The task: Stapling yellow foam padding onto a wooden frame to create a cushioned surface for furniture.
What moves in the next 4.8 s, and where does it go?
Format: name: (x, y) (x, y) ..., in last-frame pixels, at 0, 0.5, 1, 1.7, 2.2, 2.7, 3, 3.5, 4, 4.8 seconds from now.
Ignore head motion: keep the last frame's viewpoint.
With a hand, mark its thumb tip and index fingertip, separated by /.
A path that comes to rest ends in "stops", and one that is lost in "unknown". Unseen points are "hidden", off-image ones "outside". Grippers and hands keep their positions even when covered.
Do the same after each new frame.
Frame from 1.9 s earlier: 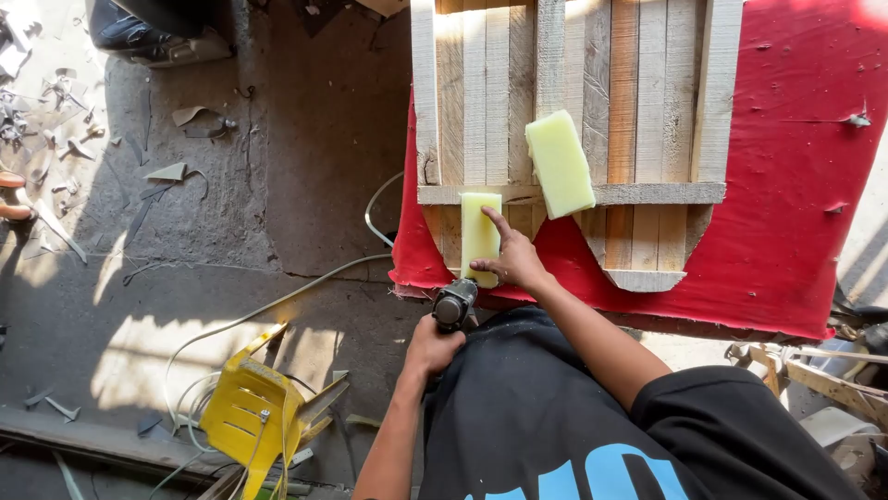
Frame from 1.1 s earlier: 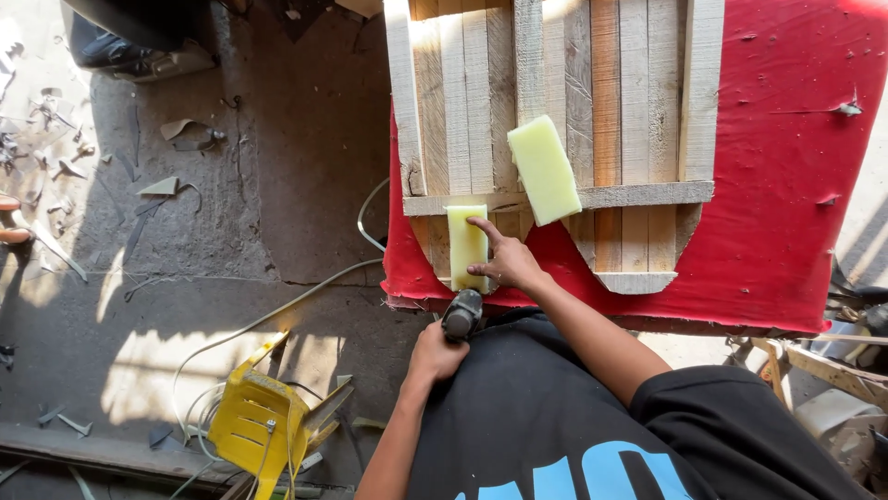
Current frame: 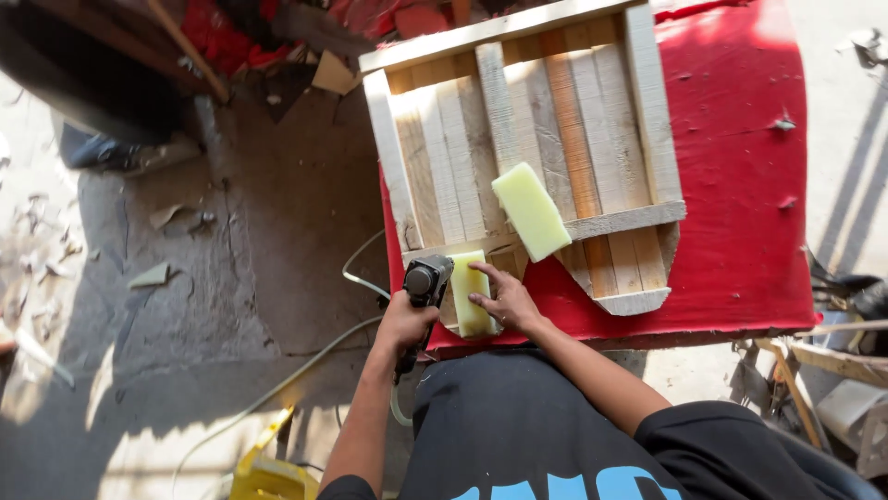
pneumatic staple gun: (425, 285) (429, 270) (455, 258) (438, 270) (414, 325) (440, 350) (477, 356) (579, 370) (631, 334) (664, 322)
small yellow foam block: (530, 211) (530, 211) (530, 211) (530, 211) (526, 205) (601, 250) (638, 252) (646, 259) stops
left hand: (430, 313)/(434, 313) (433, 303)/(441, 298) (453, 298)/(453, 293) (445, 308)/(449, 302) (421, 352)/(419, 351) (442, 378)/(442, 364) (492, 380)/(482, 372) (598, 402)/(588, 392) (639, 364)/(630, 356) (674, 348)/(655, 342)
right hand: (471, 298)/(471, 265) (470, 296)/(478, 260) (475, 293)/(495, 259) (472, 293)/(491, 258) (522, 216)/(562, 183) (599, 254)/(635, 234) (639, 264)/(661, 216) (646, 272)/(663, 211) (638, 274)/(650, 217) (645, 271)/(650, 221)

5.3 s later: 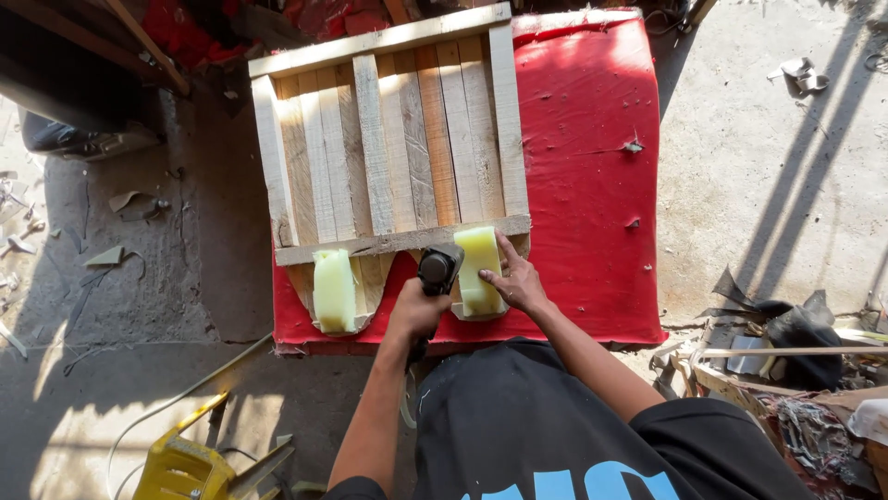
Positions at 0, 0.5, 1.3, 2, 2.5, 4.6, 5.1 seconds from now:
pneumatic staple gun: (437, 272) (455, 246) (474, 255) (284, 364) (251, 318) hidden hidden
left hand: (445, 304)/(446, 303) (461, 280)/(462, 280) (476, 286)/(470, 279) (303, 374)/(302, 374) (258, 345)/(262, 338) unknown
right hand: (485, 272)/(498, 232) (483, 270)/(503, 231) (485, 271)/(510, 239) (426, 262)/(438, 233) (309, 245)/(343, 220) (335, 243)/(366, 212) (320, 179)/(346, 168)

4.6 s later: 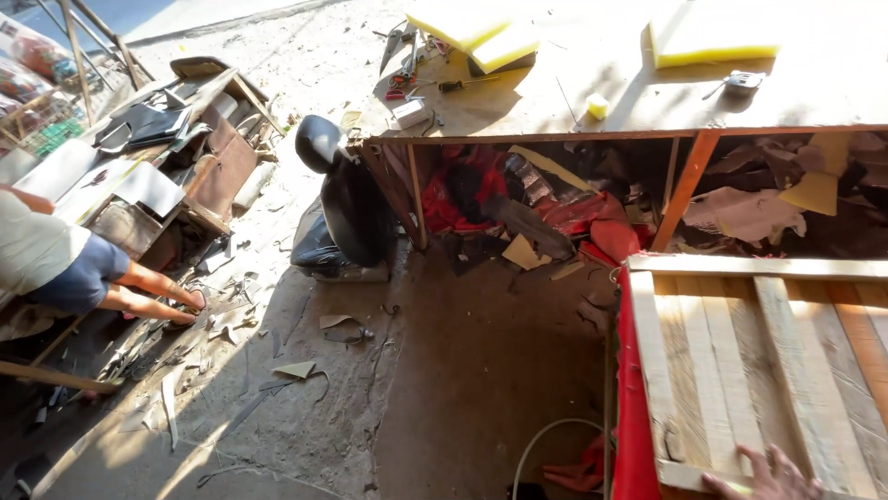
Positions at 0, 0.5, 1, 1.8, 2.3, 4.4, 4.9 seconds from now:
pneumatic staple gun: hidden hidden (408, 307) (476, 126) (486, 112) (537, 172) (660, 274)
long yellow foam sheet: (461, 19) (461, 19) (461, 19) (461, 19) (461, 19) (636, 456) outside
right hand: (701, 472)/(739, 442) (694, 389)/(719, 384) (541, 262)/(546, 263) (546, 98)/(552, 106) (513, 51)/(524, 73) (490, 404)/(495, 439) (486, 464)/outside

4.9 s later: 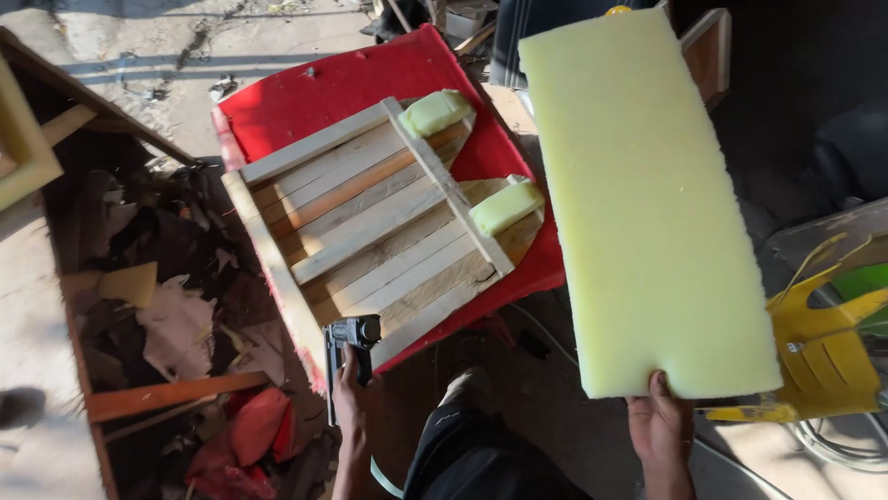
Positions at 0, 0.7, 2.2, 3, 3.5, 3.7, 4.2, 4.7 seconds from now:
pneumatic staple gun: (351, 350) (398, 232) stops
long yellow foam sheet: (645, 206) (505, 110) (382, 172) (452, 140) (457, 126) (461, 129) (454, 140) (358, 275)
left hand: (370, 381)/(346, 342) (547, 200)/(489, 195) (539, 188)/(536, 216) (542, 224)/(535, 249) (566, 205)/(566, 230) (566, 203)/(563, 247) (562, 218)/(556, 243) (465, 92)/(424, 127)
right hand: (660, 374)/(674, 343) (590, 249)/(580, 244) outside/(456, 51) (411, 79)/(383, 91) (413, 65)/(384, 77) (404, 62)/(366, 61) (403, 52)/(391, 46) (462, 142)/(449, 161)

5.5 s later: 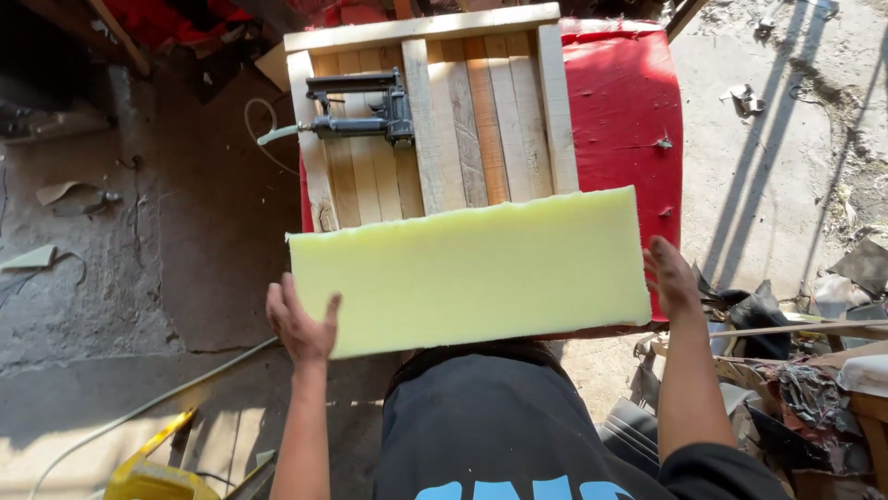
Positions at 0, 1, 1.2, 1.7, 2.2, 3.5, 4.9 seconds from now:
long yellow foam sheet: (469, 275) (465, 264) (466, 262) (466, 263) (450, 267) stops
left hand: (344, 297)/(299, 279) (327, 262)/(305, 261) (325, 234)/(283, 218) (307, 221)/(258, 217) (395, 226)/(360, 204) (552, 268)/(530, 228) (573, 305)/(546, 308)
right hand: (658, 237)/(658, 242) (582, 213)/(594, 196) (573, 214)/(585, 186) (586, 190)/(590, 191) (576, 197)/(578, 199) (565, 200)/(569, 169) (537, 234)/(546, 177)

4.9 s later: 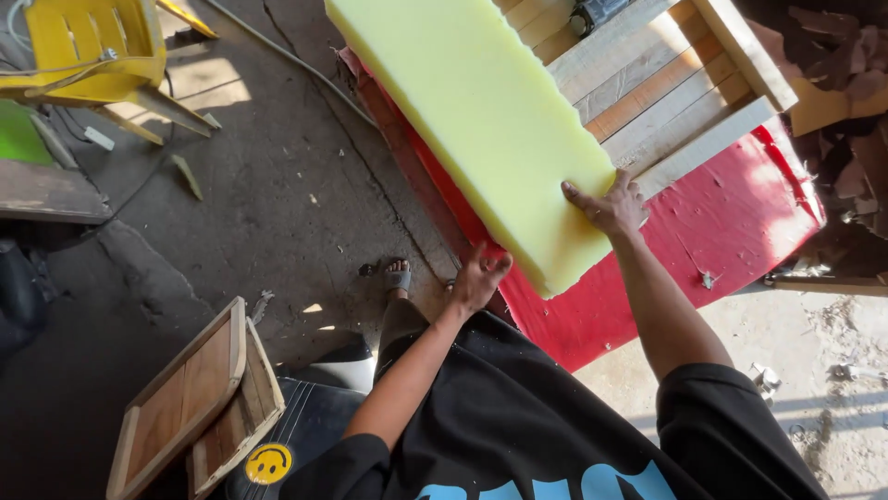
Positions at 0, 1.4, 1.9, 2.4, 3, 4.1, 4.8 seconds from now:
long yellow foam sheet: (479, 125) (506, 136) (508, 130) (490, 117) (484, 122) (502, 124) (489, 119)
left hand: (510, 260)/(490, 249) (550, 239)/(517, 237) (536, 242)/(511, 242) (520, 244)/(504, 252) (521, 240)/(505, 254) (506, 258)/(500, 246) (497, 249)/(501, 255)
right hand: (560, 187)/(617, 173) (623, 198)/(631, 211) (621, 201)/(633, 214) (618, 202)/(632, 211) (619, 204)/(647, 190) (502, 201)/(517, 167) (498, 209)/(510, 174)

